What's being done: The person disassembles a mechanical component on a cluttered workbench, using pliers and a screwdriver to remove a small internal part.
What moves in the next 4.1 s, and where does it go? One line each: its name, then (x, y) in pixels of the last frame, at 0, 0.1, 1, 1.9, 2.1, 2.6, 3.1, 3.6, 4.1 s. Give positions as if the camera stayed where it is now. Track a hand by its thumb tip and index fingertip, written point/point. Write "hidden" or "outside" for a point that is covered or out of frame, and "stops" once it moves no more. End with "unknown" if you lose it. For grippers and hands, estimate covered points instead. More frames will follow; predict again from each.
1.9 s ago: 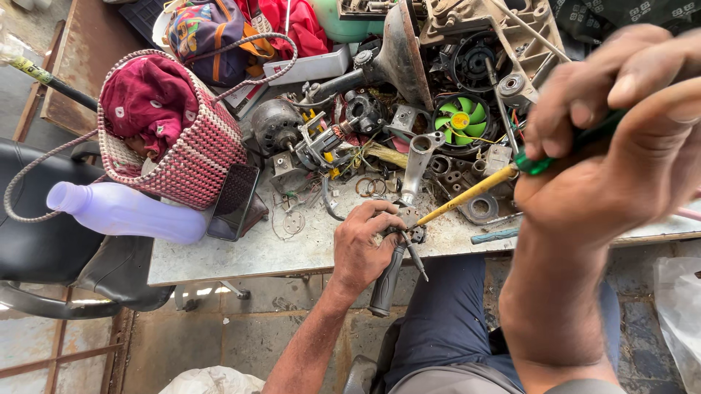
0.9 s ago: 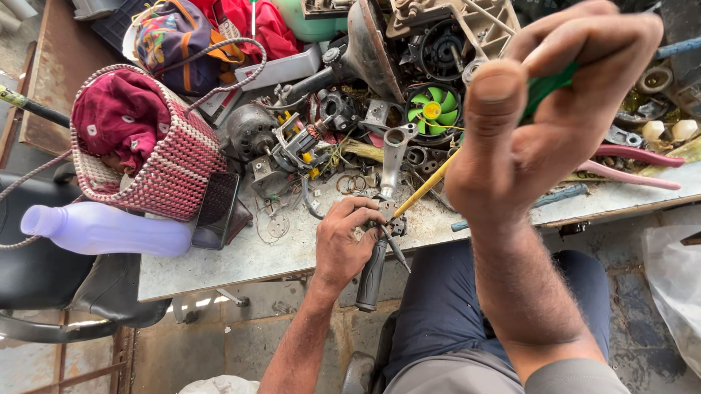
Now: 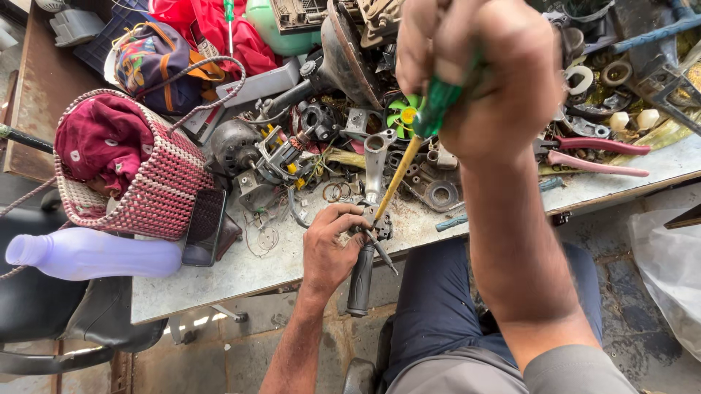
green-handled screwdriver with yellow shaft: (413, 150) (415, 142) (430, 158) (427, 154) (426, 167) (413, 162) (413, 156) (421, 142) (418, 143)
left hand: (366, 237)/(365, 222) (365, 235)/(365, 224) (367, 236)/(366, 225) (369, 238)/(366, 225) (368, 238)/(367, 225) (368, 238)/(367, 224) (370, 238)/(366, 226) (367, 242)/(367, 229) (395, 248)/(370, 229)
right hand: (524, 39)/(463, 95) (461, 26)/(420, 43) (590, 63)/(500, 87) (545, 72)/(458, 76) (506, 55)/(453, 57) (487, 57)/(467, 44) (495, 57)/(460, 52) (499, 43)/(458, 52) (498, 36)/(449, 55)

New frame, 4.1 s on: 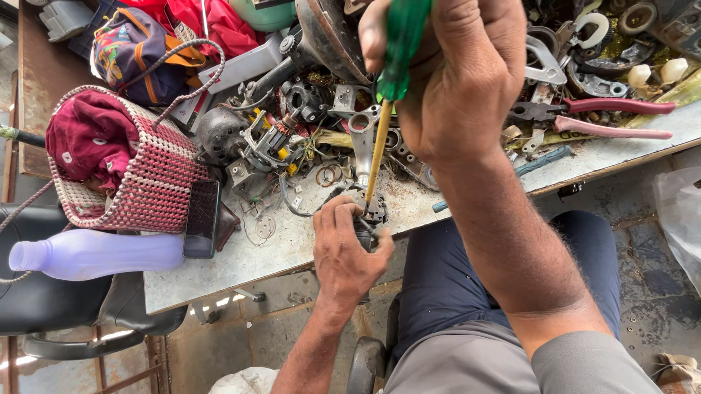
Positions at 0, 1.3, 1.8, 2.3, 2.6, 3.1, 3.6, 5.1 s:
green-handled screwdriver with yellow shaft: (384, 116) (411, 119) (498, 134) (533, 187) (464, 217) (462, 211) (496, 167) (531, 69)
small bent metal tube with dark sleeve: (368, 230) hidden (363, 171) (363, 167) (361, 166) (352, 181) (356, 155) (426, 238)
left hand: (387, 228)/(359, 210) (372, 219)/(372, 214) (363, 199)/(356, 191) (346, 193)/(345, 182) (349, 199)/(347, 188) (342, 210)/(339, 197) (353, 180)/(346, 163) (416, 267)/(396, 268)
right hand: outside/(409, 14) (520, 1)/(460, 23) (691, 46)/(611, 47) (669, 143)/(630, 104) (424, 231)/(419, 190) (375, 200)/(353, 159) (378, 158)/(365, 138) (428, 138)/(426, 122)

